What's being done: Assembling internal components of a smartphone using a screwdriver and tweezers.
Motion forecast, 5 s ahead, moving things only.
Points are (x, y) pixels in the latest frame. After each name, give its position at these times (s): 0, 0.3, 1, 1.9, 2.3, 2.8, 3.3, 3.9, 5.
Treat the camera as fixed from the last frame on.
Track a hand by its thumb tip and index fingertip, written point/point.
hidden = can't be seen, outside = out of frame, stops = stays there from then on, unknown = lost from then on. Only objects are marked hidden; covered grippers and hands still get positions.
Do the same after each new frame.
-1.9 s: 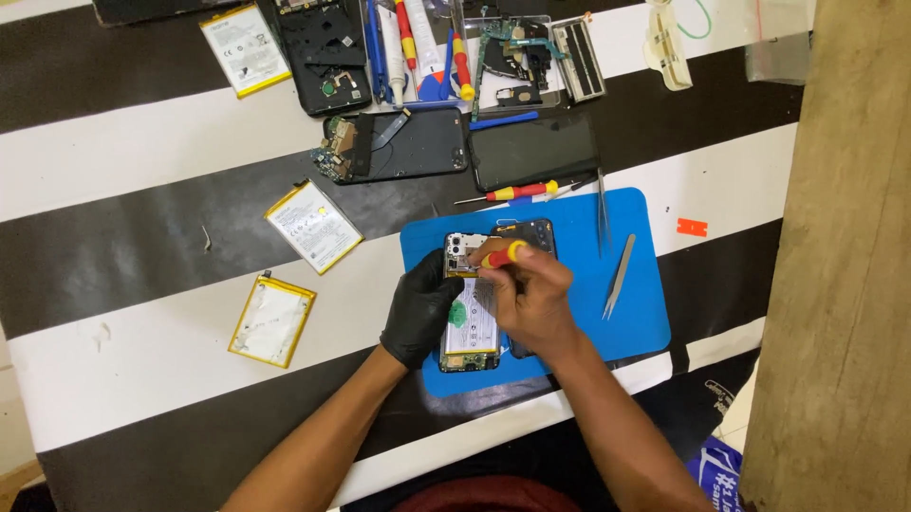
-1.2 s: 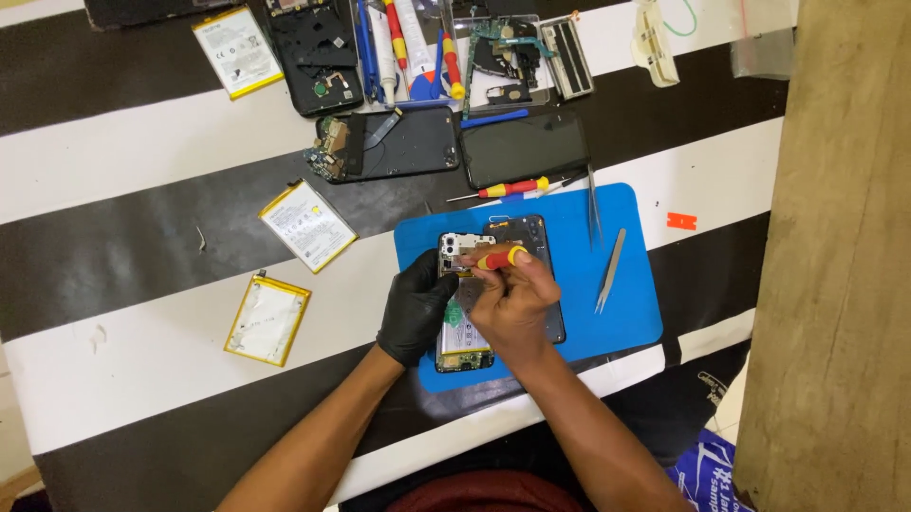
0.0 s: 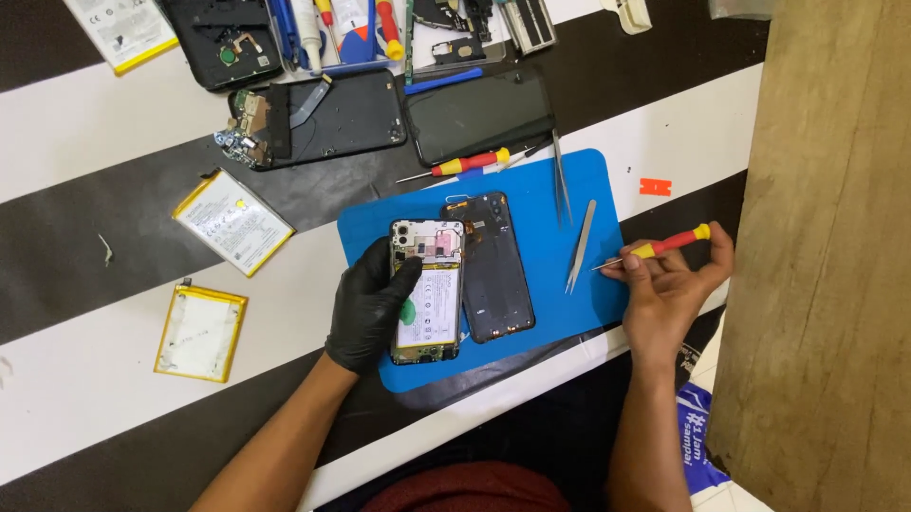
red and yellow screwdriver: (655, 249) (647, 248) (662, 221) (585, 165) stops
silver metal tweezers: (581, 246) (581, 246) (581, 246) (581, 246) (595, 234) (656, 250) (639, 240) (632, 244) (606, 231)
right hand: (631, 255)/(713, 224) (624, 254)/(702, 221) (636, 231)/(729, 191) (583, 239)/(607, 253) (591, 248)/(594, 267) (639, 261)/(653, 227) (618, 249)/(629, 235) (618, 250)/(628, 240) (602, 225)/(616, 223)

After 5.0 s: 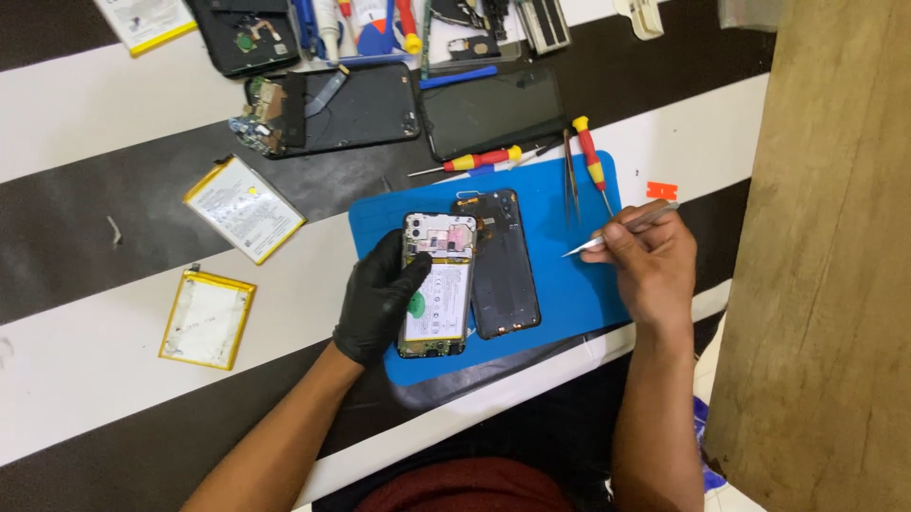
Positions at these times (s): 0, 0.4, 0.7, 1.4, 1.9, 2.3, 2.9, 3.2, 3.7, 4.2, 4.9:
silver metal tweezers: (619, 230) (534, 235) (522, 238) (528, 241) (528, 241) (529, 240) (602, 263) (578, 275) (566, 285) (577, 271) (527, 255)
right hand: (612, 225)/(626, 224) (526, 230)/(544, 231) (512, 231)/(528, 236) (521, 233)/(536, 236) (521, 233)/(534, 236) (524, 232)/(537, 235) (586, 253)/(609, 258) (559, 259)/(581, 271) (548, 266)/(564, 286) (567, 260)/(587, 272) (522, 246)/(533, 255)

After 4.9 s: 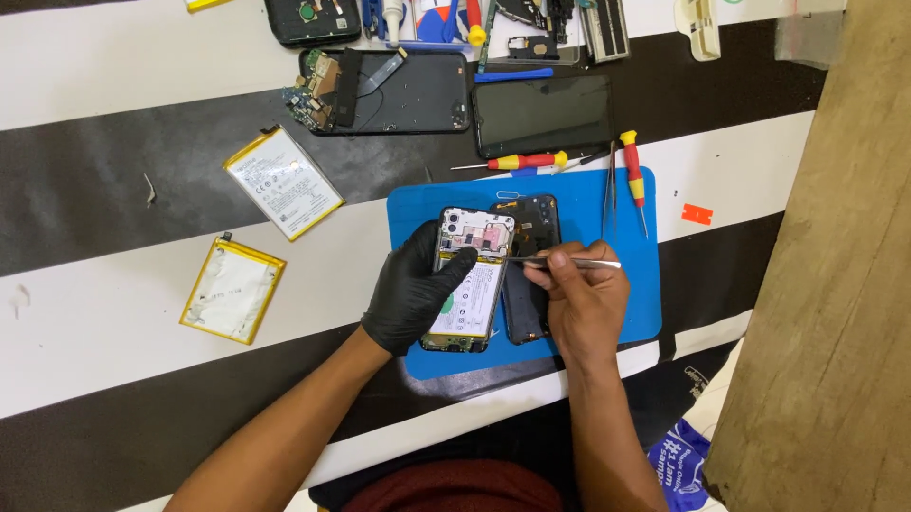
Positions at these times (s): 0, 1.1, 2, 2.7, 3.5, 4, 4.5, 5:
silver metal tweezers: (567, 262) (568, 260) (569, 259) (647, 255) (643, 234) stops
left hand: (491, 256)/(469, 227) (469, 259)/(473, 231) (471, 260)/(474, 229) (484, 257)/(476, 228) (499, 255)/(474, 221) (494, 253)/(478, 228) stops
right hand: (559, 253)/(570, 262) (560, 250)/(571, 261) (564, 251)/(576, 262) (642, 245)/(650, 245) (557, 250)/(564, 230) (510, 250)/(505, 245) (508, 243)/(499, 241) (504, 250)/(501, 251)

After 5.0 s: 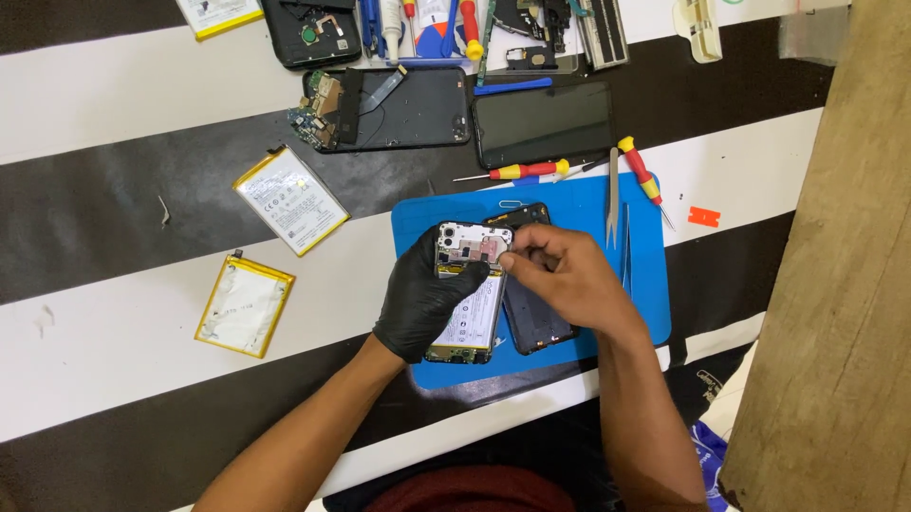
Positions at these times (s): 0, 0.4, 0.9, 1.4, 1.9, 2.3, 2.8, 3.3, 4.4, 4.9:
red and yellow screwdriver: (646, 182) (646, 182) (646, 182) (646, 182) (657, 168) (600, 216) (524, 258) (522, 259) (511, 284) (514, 272)
left hand: (492, 263)/(477, 233) (488, 263)/(477, 234) (486, 266)/(475, 230) (475, 270)/(469, 228) (474, 269)/(470, 229) (451, 257)/(468, 233) (457, 258)/(461, 226) (460, 258)/(463, 227) stops
right hand: (505, 259)/(502, 260) (542, 262)/(543, 252) (626, 248)/(646, 234) (601, 197)/(625, 182) (646, 183)/(673, 144) (607, 209)/(669, 171) (524, 257)/(574, 218) (520, 252)/(563, 219) (503, 263)/(503, 254) (490, 268)/(506, 257)

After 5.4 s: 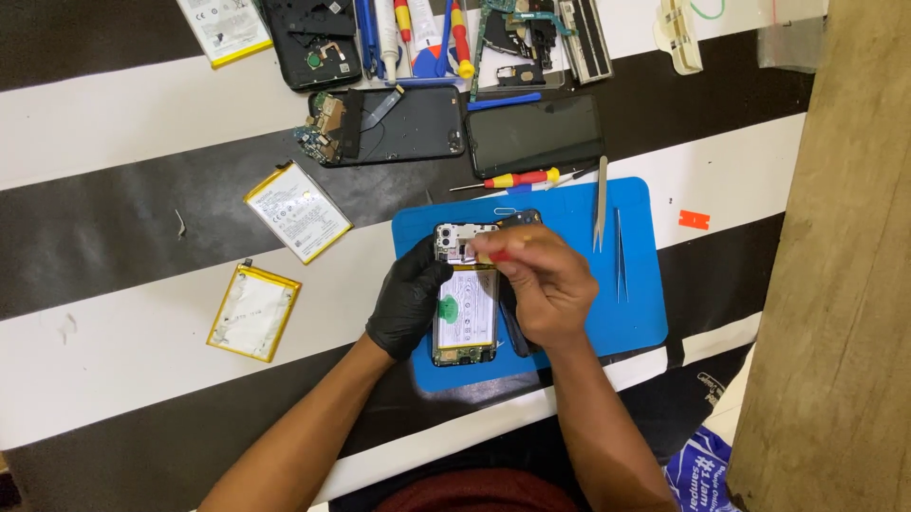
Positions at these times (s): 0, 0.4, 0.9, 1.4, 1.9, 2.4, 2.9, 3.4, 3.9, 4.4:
red and yellow screwdriver: (495, 256) (495, 253) (498, 252) (495, 247) (497, 253) (501, 250) (504, 248) (664, 240) (630, 244) (630, 244)
silver metal tweezers: (621, 255) (621, 255) (621, 255) (621, 255) (621, 255) (621, 255) (621, 255) (621, 255) (621, 255) (637, 239)
right hand: (505, 258)/(510, 251) (488, 268)/(510, 242) (490, 261)/(513, 244) (507, 252)/(524, 219) (489, 262)/(509, 236) (504, 260)/(523, 235) (497, 259)/(555, 206) (642, 252)/(704, 194) (606, 264)/(624, 253) (632, 251)/(640, 247)

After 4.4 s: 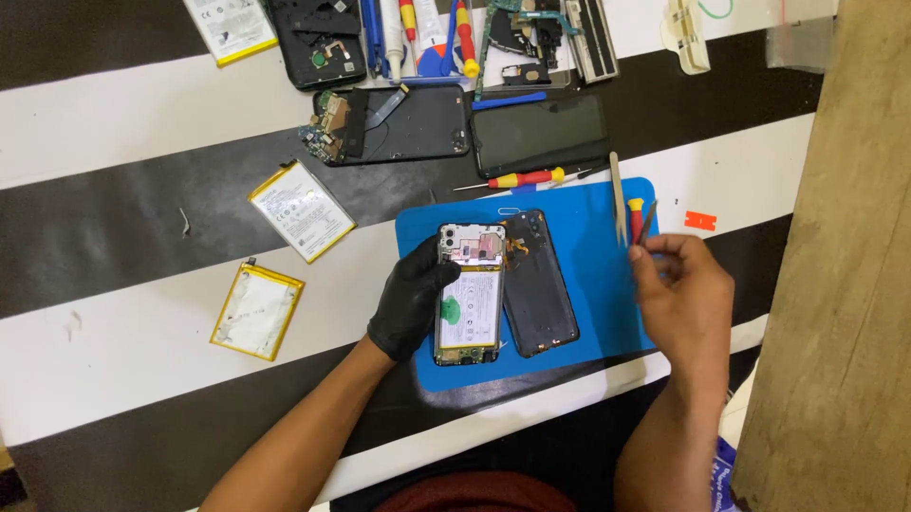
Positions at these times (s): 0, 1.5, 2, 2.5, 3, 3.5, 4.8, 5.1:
silver metal tweezers: (642, 239) (502, 224) (502, 223) (501, 221) (512, 213) (530, 217) (536, 217) (613, 238)
right hand: (636, 251)/(644, 247) (493, 228)/(504, 232) (486, 231)/(495, 230) (485, 228)/(492, 217) (495, 218)/(500, 212) (515, 227)/(520, 218) (522, 221)/(525, 216) (595, 237)/(602, 233)

